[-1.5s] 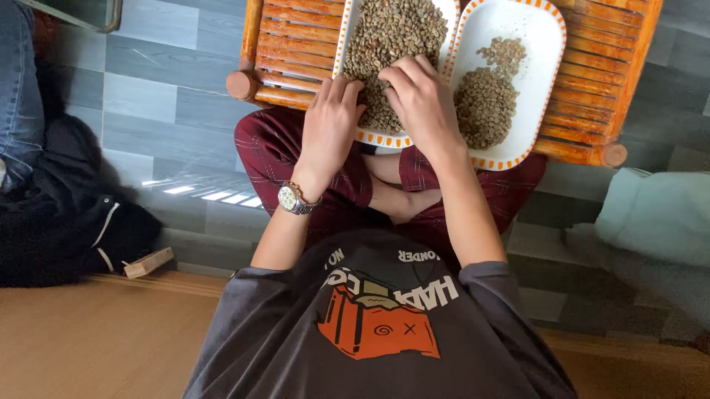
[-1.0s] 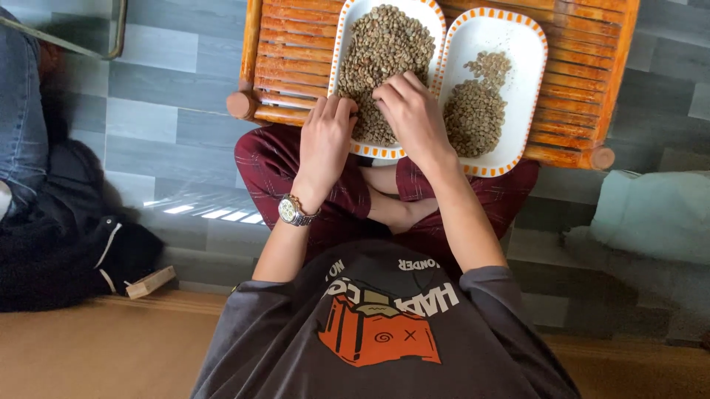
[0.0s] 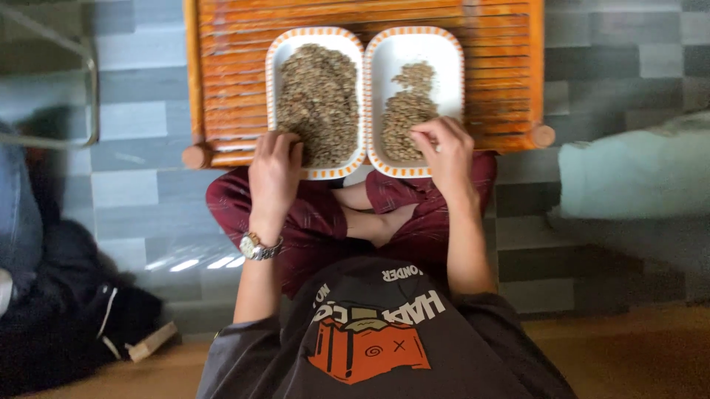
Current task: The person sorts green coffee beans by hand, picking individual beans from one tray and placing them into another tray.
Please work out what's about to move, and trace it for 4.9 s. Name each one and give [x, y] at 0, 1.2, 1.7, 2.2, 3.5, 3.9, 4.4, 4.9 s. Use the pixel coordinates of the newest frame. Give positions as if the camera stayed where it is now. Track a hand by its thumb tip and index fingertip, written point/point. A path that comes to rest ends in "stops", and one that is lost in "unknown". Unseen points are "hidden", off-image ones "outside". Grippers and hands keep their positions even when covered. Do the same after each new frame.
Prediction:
left hand: [300, 147]/[296, 142] [300, 126]/[306, 107] [301, 130]/[306, 112] [305, 128]/[308, 116] [308, 122]/[310, 112] [309, 120]/[309, 115] [366, 138]/[370, 139] [401, 147]/[396, 146]
right hand: [411, 133]/[413, 129] [408, 144]/[414, 142] [407, 144]/[412, 143] [406, 144]/[412, 143] [405, 146]/[411, 144] [405, 146]/[411, 144] [395, 142]/[392, 143] [405, 139]/[398, 145]

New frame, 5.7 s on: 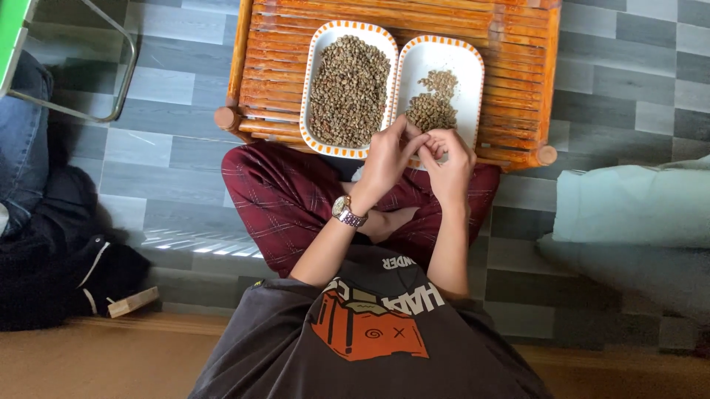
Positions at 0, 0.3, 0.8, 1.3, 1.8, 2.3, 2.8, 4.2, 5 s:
left hand: [429, 140]/[417, 140] [426, 142]/[417, 141] [429, 143]/[422, 143] [422, 146]/[418, 131] [377, 86]/[365, 77] [367, 78]/[365, 74] [379, 97]/[379, 96] [371, 72]/[374, 65] [364, 92]/[372, 91]
right hand: [421, 141]/[425, 137] [420, 142]/[423, 144] [447, 130]/[446, 140] [421, 136]/[420, 138] [434, 131]/[442, 121] [432, 133]/[434, 127] [428, 133]/[431, 128] [430, 132]/[433, 125] [424, 136]/[427, 129]

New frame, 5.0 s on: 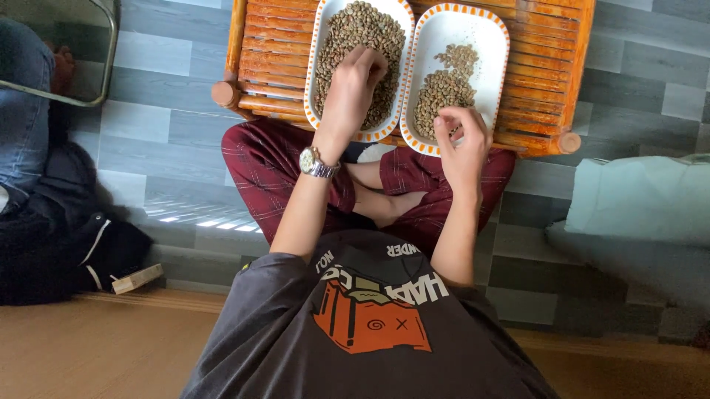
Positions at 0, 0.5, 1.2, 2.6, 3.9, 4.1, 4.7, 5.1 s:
left hand: [374, 70]/[383, 70] [423, 115]/[424, 114] [428, 127]/[422, 128] [423, 129]/[420, 128] [414, 122]/[419, 115] [410, 123]/[416, 107] [414, 130]/[420, 117] [371, 89]/[369, 71]
right hand: [436, 121]/[440, 113] [425, 119]/[418, 119] [436, 120]/[429, 129] [445, 115]/[446, 113] [445, 118]/[443, 115] [447, 117]/[451, 115] [419, 129]/[420, 126] [440, 122]/[451, 121]

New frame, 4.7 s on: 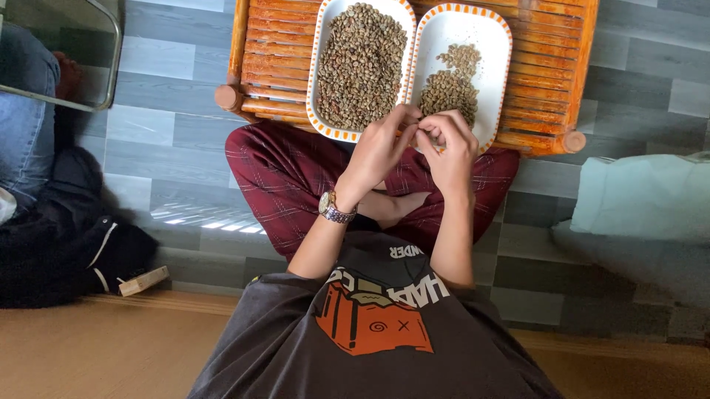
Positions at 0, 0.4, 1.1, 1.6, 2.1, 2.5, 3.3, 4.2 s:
left hand: [413, 129]/[419, 116] [369, 89]/[368, 71] [368, 73]/[366, 70] [373, 75]/[377, 75] [425, 123]/[423, 121] [427, 126]/[420, 123] [434, 131]/[429, 120] [347, 92]/[349, 85]
right hand: [419, 128]/[419, 126] [439, 121]/[450, 120] [432, 123]/[441, 123] [432, 123]/[437, 119] [431, 119]/[427, 122] [440, 118]/[447, 109] stops

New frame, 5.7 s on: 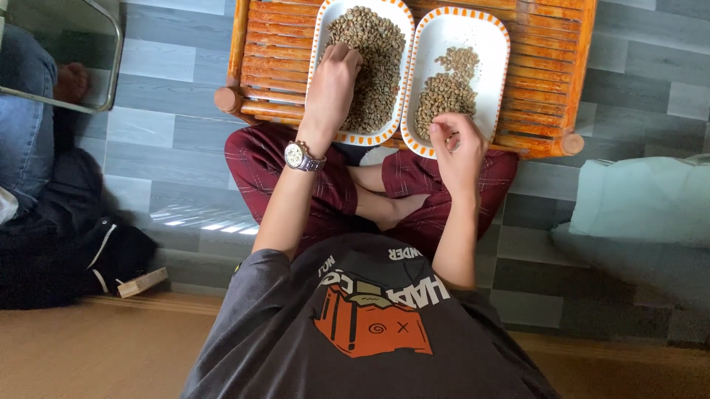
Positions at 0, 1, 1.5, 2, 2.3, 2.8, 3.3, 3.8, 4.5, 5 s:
green coffee bean: hidden [429, 124] [448, 119] [425, 102] hidden hidden hidden hidden hidden hidden
green coffee bean: hidden hidden hidden hidden hidden [376, 85] [440, 102] hidden hidden hidden
left hand: [357, 63]/[356, 63] [421, 130]/[418, 134] [433, 129]/[425, 128] [426, 150]/[411, 153] [373, 181]/[369, 178] [361, 187]/[358, 185] [366, 191]/[360, 193] [364, 193]/[362, 188] stops
right hand: [431, 127]/[434, 121] [431, 128]/[425, 127] [449, 116]/[457, 118] [424, 103]/[428, 97] [381, 88]/[379, 80] [381, 81]/[380, 81] [443, 104]/[449, 98] [395, 91]/[388, 85] [426, 83]/[426, 77] [402, 83]/[396, 75]

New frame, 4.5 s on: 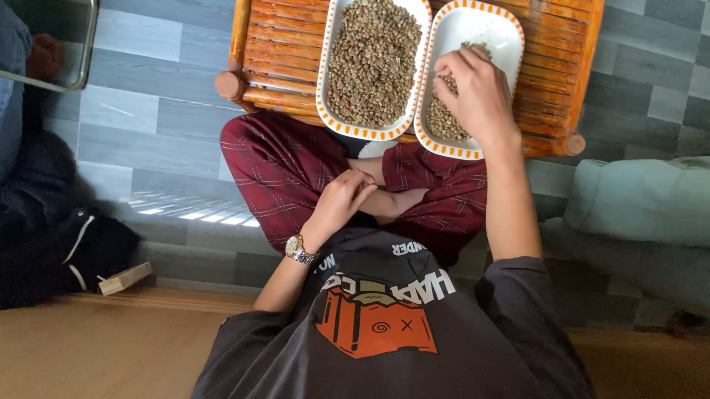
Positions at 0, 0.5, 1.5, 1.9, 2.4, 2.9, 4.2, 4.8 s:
green coffee bean: hidden hidden [402, 75] [430, 88] hidden hidden hidden hidden
left hand: [373, 188]/[371, 184] [374, 191]/[371, 186] [375, 194]/[371, 189] [377, 194]/[374, 187] [378, 195]/[375, 190] [379, 196]/[376, 192] [375, 50]/[375, 35] [378, 45]/[381, 47]
right hand: [438, 77]/[439, 70] [412, 75]/[406, 66] [409, 79]/[402, 72] [432, 90]/[431, 81] [397, 74]/[391, 67] [394, 74]/[390, 69] [452, 123]/[461, 115] [451, 118]/[456, 116]

